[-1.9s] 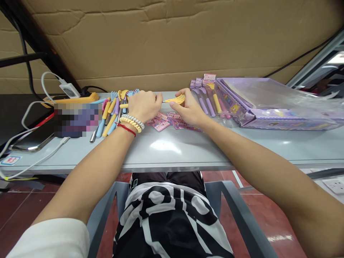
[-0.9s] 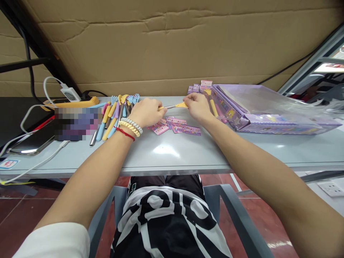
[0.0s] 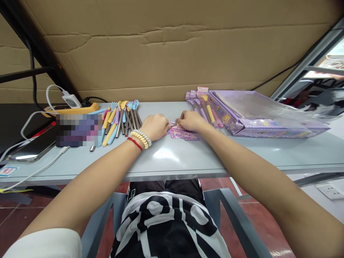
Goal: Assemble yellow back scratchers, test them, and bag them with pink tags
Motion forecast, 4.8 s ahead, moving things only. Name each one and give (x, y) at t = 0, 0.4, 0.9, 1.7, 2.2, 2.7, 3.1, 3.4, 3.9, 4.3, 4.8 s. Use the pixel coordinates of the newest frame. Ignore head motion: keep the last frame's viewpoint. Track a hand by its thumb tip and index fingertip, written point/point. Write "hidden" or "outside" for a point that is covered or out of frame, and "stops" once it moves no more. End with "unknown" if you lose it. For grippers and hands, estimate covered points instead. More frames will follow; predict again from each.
right hand: (178, 120)/(181, 121) (178, 120)/(180, 120) (178, 111)/(181, 109) (176, 116)/(180, 118) (176, 119)/(182, 122) (176, 121)/(182, 123) (175, 122)/(181, 124) (175, 122)/(181, 124) (176, 122)/(181, 124) (175, 119)/(178, 115) (215, 96)/(215, 95)

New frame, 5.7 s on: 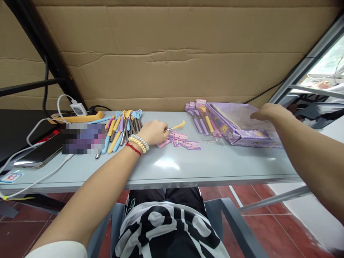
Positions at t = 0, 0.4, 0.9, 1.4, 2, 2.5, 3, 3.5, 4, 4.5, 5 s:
yellow back scratcher: (169, 130) (168, 128) (164, 115) (174, 118) (194, 119) (191, 131) (190, 129) (189, 118) (190, 113) (188, 116) (187, 115)
clear plastic bag: (263, 123) (257, 100) (184, 119) (172, 121) (167, 125) (168, 127) (169, 125) (158, 100) (137, 81) (127, 80) (118, 80)
left hand: (166, 131)/(164, 133) (165, 129)/(164, 132) (162, 118)/(161, 122) (171, 124)/(174, 115) (172, 131)/(173, 128) (169, 138)/(170, 136) (167, 135)/(167, 130) (170, 119)/(165, 129) (159, 111)/(161, 119) (155, 106)/(157, 115) (152, 102)/(153, 111)
right hand: (250, 117)/(262, 113) (250, 103)/(264, 96) (188, 124)/(189, 116) (173, 120)/(171, 123) (184, 111)/(190, 118) (180, 138)/(190, 137) (185, 136)/(185, 136) (181, 124)/(183, 125) (187, 117)/(189, 120) (189, 121)/(188, 123) (190, 119)/(191, 119)

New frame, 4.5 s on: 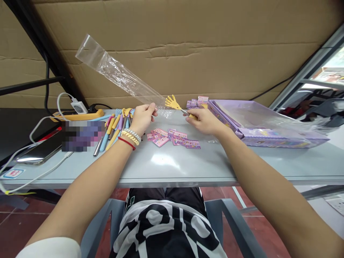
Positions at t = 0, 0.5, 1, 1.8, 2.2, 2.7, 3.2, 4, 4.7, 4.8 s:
yellow back scratcher: (188, 114) (187, 112) (186, 114) (176, 113) (171, 110) (173, 115) (180, 117) (187, 118) (180, 114) (180, 114)
clear plastic bag: (124, 77) (115, 77) (126, 85) (125, 89) (135, 64) (165, 60) (175, 58) (190, 56) (189, 65) (190, 64)
left hand: (154, 104)/(155, 113) (150, 99)/(151, 109) (154, 101)/(154, 110) (164, 106)/(162, 118) (173, 109)/(165, 122) (171, 109)/(170, 115) (175, 112)/(174, 117) (174, 118)/(175, 123) (170, 121)/(171, 125) (170, 125)/(171, 129)
right hand: (188, 119)/(188, 121) (190, 117)/(191, 117) (187, 121)/(189, 118) (177, 124)/(180, 106) (172, 127)/(175, 104) (163, 133)/(174, 105) (166, 135)/(170, 121) (189, 146)/(187, 140) (173, 147)/(175, 137) (173, 147)/(175, 138)

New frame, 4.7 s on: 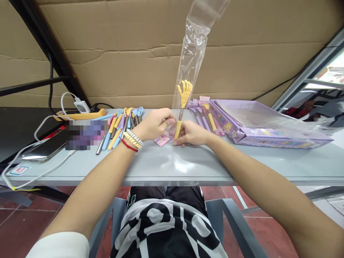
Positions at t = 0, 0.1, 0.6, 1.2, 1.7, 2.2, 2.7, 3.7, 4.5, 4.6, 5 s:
yellow back scratcher: (181, 113) (181, 114) (180, 116) (163, 115) (162, 113) (166, 113) (167, 112) (161, 108) (173, 103) (173, 105) (171, 105)
clear plastic bag: (191, 64) (192, 64) (195, 72) (157, 103) (157, 103) (164, 109) (166, 111) (160, 105) (171, 97) (171, 99) (170, 100)
left hand: (172, 121)/(173, 124) (172, 124)/(173, 128) (172, 130)/(171, 131) (172, 111)/(165, 115) (168, 112)/(165, 116) (173, 119)/(170, 123) (174, 119)/(172, 119) (168, 114)/(166, 116) (179, 126)/(175, 115) (178, 128)/(175, 115) (173, 123)/(170, 110)
right hand: (174, 146)/(177, 136) (174, 147)/(177, 138) (171, 142)/(176, 140) (173, 146)/(168, 130) (171, 137)/(173, 117) (170, 134)/(171, 120) (172, 135)/(170, 129) (169, 136)/(170, 137) (169, 128)/(179, 122) (169, 130)/(180, 122) (177, 120)/(183, 121)

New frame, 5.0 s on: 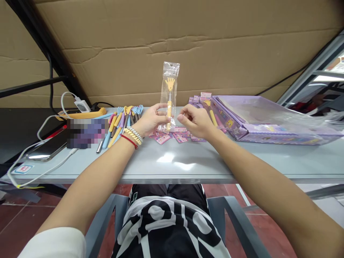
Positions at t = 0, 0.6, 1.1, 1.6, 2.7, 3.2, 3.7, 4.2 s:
yellow back scratcher: (170, 102) (166, 107) (169, 114) (170, 118) (177, 125) stops
clear plastic bag: (169, 97) (167, 101) (171, 108) (172, 112) (178, 122) stops
pink tag: (182, 131) (180, 130) (181, 130) (188, 117) (210, 102) (210, 102) (210, 101) (214, 98)
left hand: (172, 121)/(170, 107) (164, 125)/(165, 111) (165, 129)/(168, 116) (166, 133)/(169, 119) (169, 141)/(178, 127) stops
right hand: (176, 117)/(183, 118) (180, 131)/(180, 127) (182, 133)/(184, 132) (186, 118)/(190, 118) (206, 105)/(210, 107) (208, 103)/(215, 100) (210, 104)/(211, 101) (213, 101)/(213, 97)

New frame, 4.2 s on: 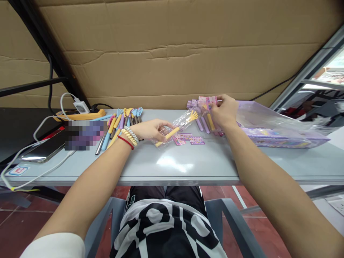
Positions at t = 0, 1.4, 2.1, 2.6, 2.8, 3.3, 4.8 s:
yellow back scratcher: (177, 128) (174, 129) (174, 130) (175, 129) (175, 129) (177, 129) (173, 106)
clear plastic bag: (179, 125) (176, 126) (176, 127) (177, 126) (177, 126) (180, 127) (170, 101)
pink tag: (211, 102) (202, 108) (201, 111) (201, 110) (201, 109) (203, 110) (160, 79)
left hand: (168, 143)/(177, 131) (164, 144)/(174, 133) (164, 145)/(173, 133) (165, 144)/(174, 133) (166, 144)/(175, 133) (167, 144)/(177, 133) (181, 123)/(181, 125)
right hand: (211, 105)/(210, 101) (205, 110)/(204, 106) (203, 110)/(203, 108) (200, 106)/(202, 106) (200, 104)/(201, 106) (196, 109)/(202, 108) (175, 128)/(190, 130)

